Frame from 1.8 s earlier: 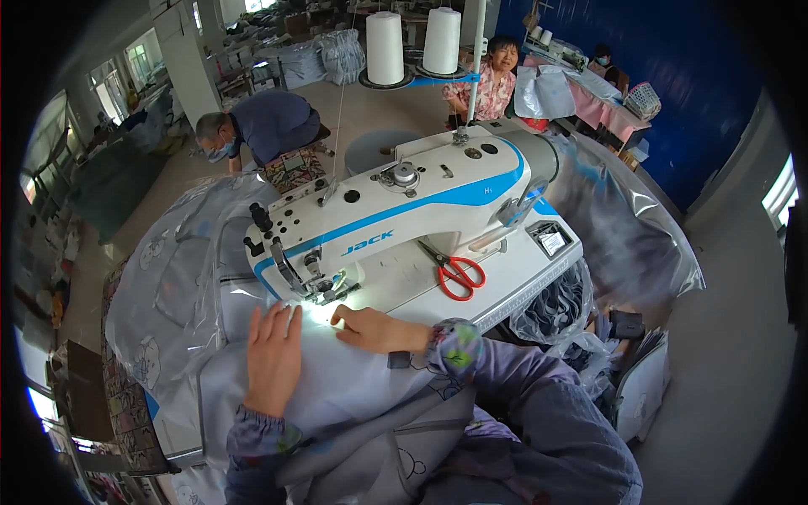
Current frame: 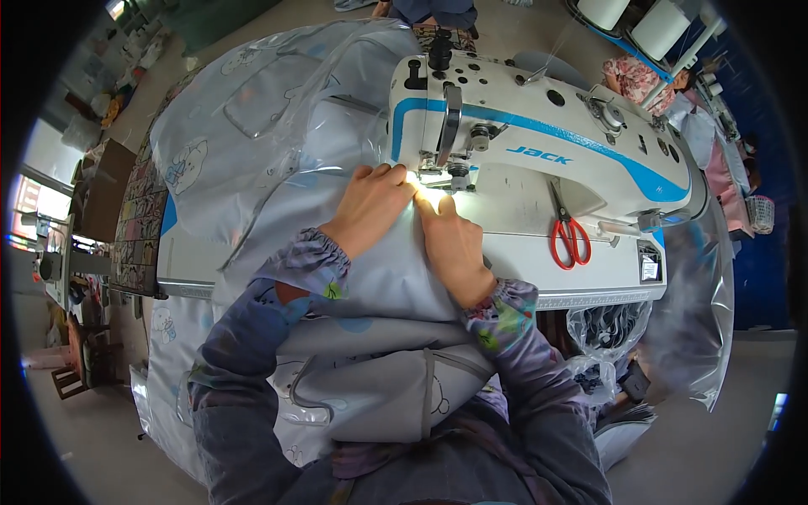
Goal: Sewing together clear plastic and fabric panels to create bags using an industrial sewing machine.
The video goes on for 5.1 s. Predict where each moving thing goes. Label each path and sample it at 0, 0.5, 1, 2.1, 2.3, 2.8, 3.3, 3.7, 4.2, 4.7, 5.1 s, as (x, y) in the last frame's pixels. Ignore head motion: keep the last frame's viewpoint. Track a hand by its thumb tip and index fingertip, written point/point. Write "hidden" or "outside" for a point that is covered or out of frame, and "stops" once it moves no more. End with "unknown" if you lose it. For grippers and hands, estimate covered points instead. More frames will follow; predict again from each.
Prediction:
gray cartoon-print fabric panel: (360, 284) (370, 283) (377, 287) (280, 271) (276, 232) (302, 234) (321, 232) (372, 289) (342, 309) (343, 320) (343, 319)
clear plastic sheet: (259, 133) (259, 133) (259, 133) (259, 133) (270, 101) (268, 180) (284, 186) (293, 211) (298, 220) (296, 219) (300, 233)
left hand: (396, 201)/(402, 197) (403, 207)/(405, 204) (400, 204)/(404, 202) (403, 209)/(400, 198) (391, 247)/(387, 225) (274, 198)/(261, 180) (228, 266)/(209, 249) (375, 313)/(376, 271) (367, 318)/(392, 290) (372, 242)/(380, 216) (400, 282)/(403, 273)
right hand: (435, 220)/(420, 195) (429, 235)/(420, 209) (429, 229)/(426, 208) (290, 221)/(310, 161) (282, 178)/(300, 128) (356, 331)/(341, 335) (293, 307)/(280, 280) (461, 330)/(477, 293) (436, 343)/(422, 305) (388, 357)/(388, 309) (428, 326)/(428, 295)

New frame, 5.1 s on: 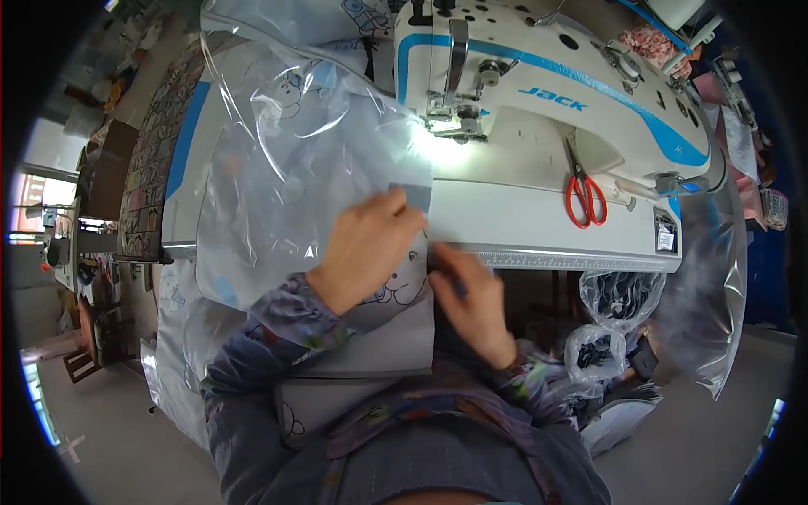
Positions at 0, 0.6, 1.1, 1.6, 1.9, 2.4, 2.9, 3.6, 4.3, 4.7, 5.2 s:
gray cartoon-print fabric panel: (347, 271) (343, 256) (352, 264) (352, 246) (346, 229) (348, 215) (340, 222) (370, 230) (363, 226) (341, 224) (346, 246)
clear plastic sheet: (303, 183) (295, 166) (300, 171) (297, 162) (295, 145) (293, 138) (301, 125) (305, 89) stops
left hand: (407, 232)/(410, 222) (407, 202)/(399, 190) (422, 208)/(421, 188) (419, 194)/(421, 181) (416, 192)/(418, 183) (414, 180)/(421, 155) (266, 270)/(263, 260) (243, 260)/(249, 264) (208, 153)/(211, 160) (393, 196)/(403, 166) (400, 190)/(402, 189)
right hand: (437, 281)/(437, 247) (395, 324)/(376, 301) (423, 299)/(419, 251) (427, 263)/(420, 220) (429, 231)/(423, 193) (432, 207)/(431, 171) (404, 308)/(393, 302) (517, 276)/(531, 235) (516, 264)/(531, 214) (454, 195)/(450, 171) (451, 214)/(447, 192)

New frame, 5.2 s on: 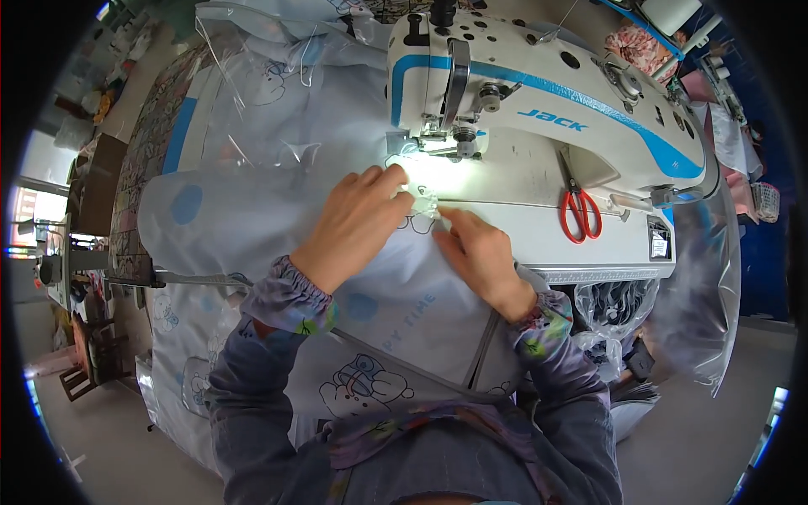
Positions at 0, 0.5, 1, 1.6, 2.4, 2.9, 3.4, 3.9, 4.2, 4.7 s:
gray cartoon-print fabric panel: (341, 271) (346, 254) (334, 231) (325, 215) (314, 213) (309, 209) (301, 208) (296, 216) (299, 207) (259, 224)
clear plastic sheet: (290, 120) (300, 92) (302, 81) (306, 78) (306, 79) (300, 87) (302, 85) (301, 93) (303, 85) (292, 86)
left hand: (394, 213)/(396, 212) (404, 203)/(405, 201) (395, 184)/(398, 181) (400, 179)/(404, 176) (401, 177)/(406, 175) (406, 185)/(407, 180) (394, 177)/(396, 175) (397, 192)/(381, 169) (388, 181)/(378, 165) (281, 280)/(271, 266)
right hand: (446, 234)/(441, 212) (441, 223)/(429, 203) (443, 198)/(428, 180) (445, 197)/(426, 172) (447, 225)/(433, 191) (393, 261)/(391, 212) (380, 281)/(373, 231) (340, 220)/(340, 176) (343, 200)/(344, 155) (335, 195)/(330, 177)

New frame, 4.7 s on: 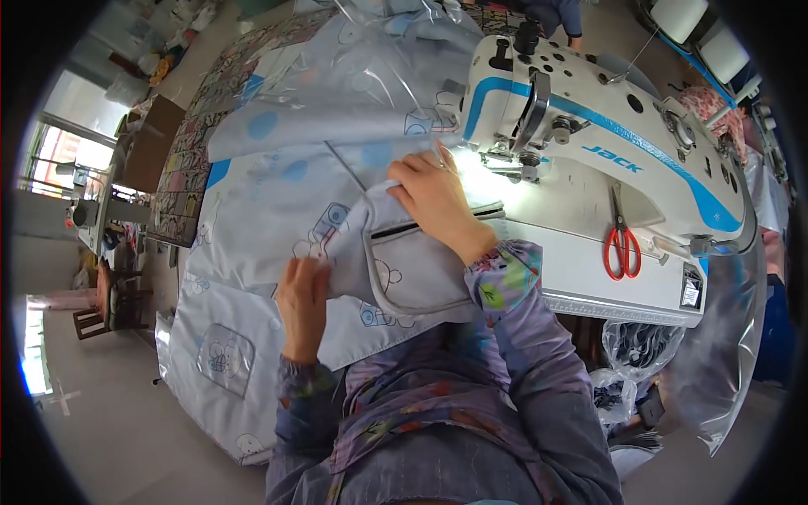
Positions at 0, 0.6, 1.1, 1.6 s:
gray cartoon-print fabric panel: (316, 208) (314, 184) (315, 197) (331, 201)
clear plastic sheet: (366, 82) (355, 62) (325, 155) (325, 127)
left hand: (327, 265)/(320, 251) (322, 97)/(319, 85) (342, 318)/(355, 293) (443, 238)/(442, 216)
right hand: (394, 194)/(392, 176) (361, 230)/(366, 172) (357, 163)/(376, 127) (361, 311)/(355, 279)

